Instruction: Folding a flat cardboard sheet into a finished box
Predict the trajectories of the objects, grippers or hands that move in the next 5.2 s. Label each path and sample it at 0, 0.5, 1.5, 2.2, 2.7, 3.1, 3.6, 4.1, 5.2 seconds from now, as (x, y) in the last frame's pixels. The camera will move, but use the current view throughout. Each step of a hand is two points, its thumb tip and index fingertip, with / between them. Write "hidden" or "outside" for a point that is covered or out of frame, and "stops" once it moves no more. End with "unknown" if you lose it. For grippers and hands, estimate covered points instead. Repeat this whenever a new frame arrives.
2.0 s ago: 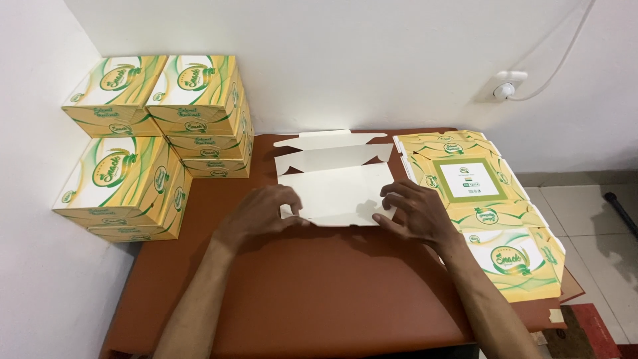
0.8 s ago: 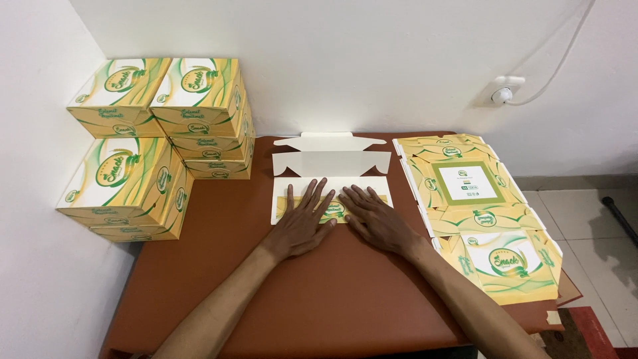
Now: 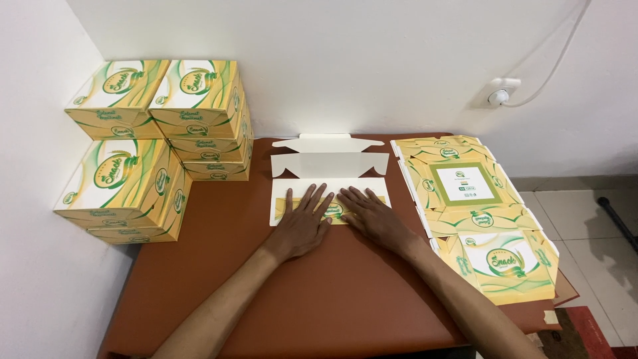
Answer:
left hand: (331, 218)/(334, 195) (337, 212)/(329, 199) (337, 232)/(337, 218) (332, 229)/(337, 207) (333, 230)/(336, 214) (332, 230)/(336, 214) (333, 230)/(336, 215) (294, 202)/(299, 185) (297, 198)/(307, 182)
right hand: (341, 217)/(336, 195) (393, 202)/(374, 188) (388, 179)/(381, 169) (357, 207)/(352, 189) (355, 207)/(352, 190) (361, 213)/(356, 193) (361, 204)/(357, 194) (355, 209)/(350, 197) (352, 211)/(346, 200)

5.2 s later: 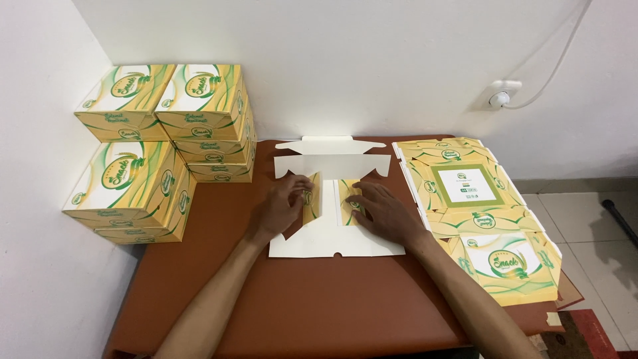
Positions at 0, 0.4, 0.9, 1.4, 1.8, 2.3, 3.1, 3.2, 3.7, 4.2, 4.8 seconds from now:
yellow and green cardboard snack box with white inside: (332, 197) (332, 197) (333, 198) (333, 197) (332, 197) (333, 198) (331, 203) (335, 202) (354, 195) (361, 183) (357, 185)
left hand: (299, 199)/(308, 183) (311, 202)/(315, 188) (308, 194)/(310, 190) (307, 215)/(300, 215) (311, 214)/(306, 211) (337, 239)/(326, 197) (295, 201)/(314, 175) (298, 198)/(313, 172) (314, 217)/(328, 195) (303, 231)/(328, 211) (319, 210)/(315, 210)
right hand: (353, 212)/(348, 201) (357, 214)/(334, 204) (356, 216)/(334, 212) (357, 215)/(333, 213) (357, 216)/(331, 214) (364, 200)/(354, 187) (377, 183)/(382, 176) (380, 180)/(387, 174) (411, 184)/(403, 173) (367, 200)/(365, 195) (354, 208)/(348, 200)

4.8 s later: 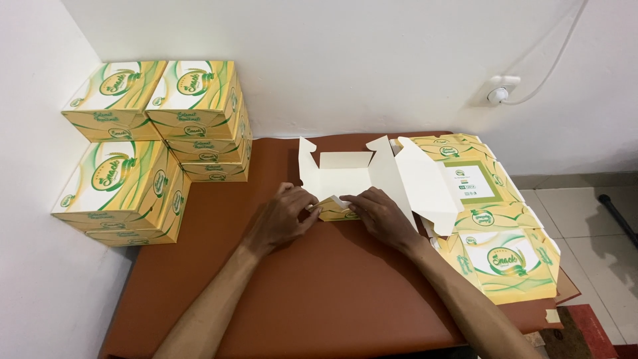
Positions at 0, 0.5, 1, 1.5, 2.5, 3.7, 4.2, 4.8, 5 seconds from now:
yellow and green cardboard snack box with white inside: (354, 183) (350, 183) (348, 183) (346, 184) (343, 181) (339, 182) (339, 182) (332, 180) (331, 182)
left hand: (316, 210)/(312, 210) (326, 209)/(330, 197) (330, 211)/(329, 199) (334, 216)/(335, 197) (318, 203)/(320, 189) (327, 209)/(331, 195) (329, 208)/(333, 201) (335, 214)/(340, 187) (338, 216)/(339, 192)
right hand: (352, 207)/(345, 199) (347, 208)/(343, 195) (349, 214)/(346, 195) (348, 214)/(345, 191) (412, 228)/(376, 200) (357, 205)/(358, 199) (350, 207)/(343, 203) (343, 211)/(340, 202) (347, 209)/(352, 212)

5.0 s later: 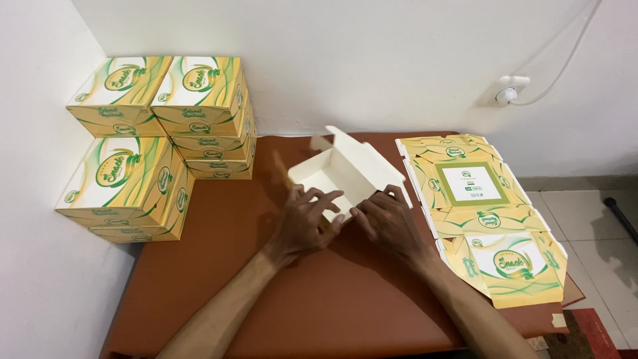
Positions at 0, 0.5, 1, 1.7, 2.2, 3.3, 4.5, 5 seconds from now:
yellow and green cardboard snack box with white inside: (337, 182) (351, 209) (335, 194) (332, 182) (332, 182) (331, 182) (332, 183) (337, 217)
left hand: (343, 216)/(345, 191) (309, 217)/(327, 199) (328, 215)/(320, 219) (329, 217)/(336, 198) (314, 241)/(337, 197) (314, 198)/(312, 195) (322, 215)/(334, 204) (295, 209)/(299, 220)
right hand: (352, 209)/(356, 212) (382, 201)/(375, 184) (378, 200)/(371, 189) (356, 204)/(359, 200) (350, 205)/(350, 198) (344, 209)/(345, 199) (342, 217)/(344, 203) (370, 223)/(350, 209)

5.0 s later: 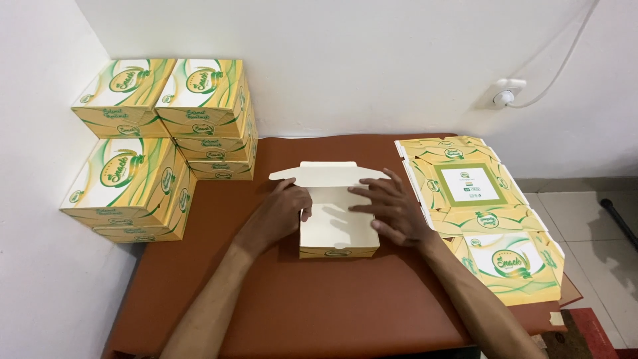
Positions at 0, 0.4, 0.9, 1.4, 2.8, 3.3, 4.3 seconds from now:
yellow and green cardboard snack box with white inside: (338, 217) (336, 216) (336, 212) (336, 191) stops
left hand: (296, 210)/(300, 221) (274, 175)/(287, 165) (282, 168)/(285, 155) (289, 178)/(292, 150) (302, 192)/(310, 167) (309, 201)/(308, 176) (322, 207)/(334, 195)
right hand: (370, 223)/(350, 210) (386, 187)/(379, 172) (392, 176)/(392, 163) (389, 180)/(397, 162) (372, 193)/(379, 168) (372, 196)/(373, 179) (364, 203)/(358, 198)

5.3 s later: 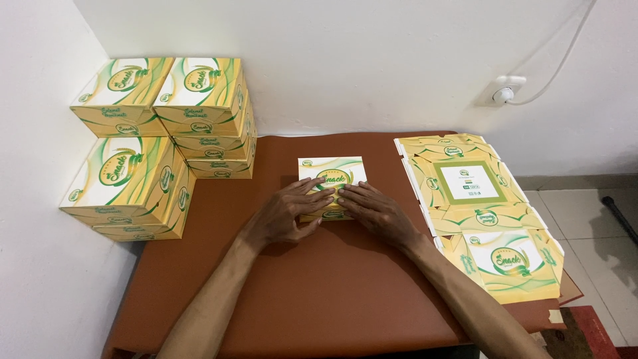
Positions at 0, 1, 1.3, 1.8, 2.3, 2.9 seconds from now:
yellow and green cardboard snack box with white inside: (333, 185) (323, 184) (277, 166) (103, 152) (95, 155) (94, 153)
left hand: (321, 221)/(332, 202) (325, 217)/(319, 169) (295, 204)/(262, 154) (138, 167)/(79, 156) (147, 171)/(151, 159) (275, 196)/(278, 180)
right hand: (343, 211)/(336, 204) (355, 197)/(353, 178) (362, 194)/(369, 165) (363, 196)/(363, 169) (367, 195)/(367, 168) (411, 187)/(435, 180)

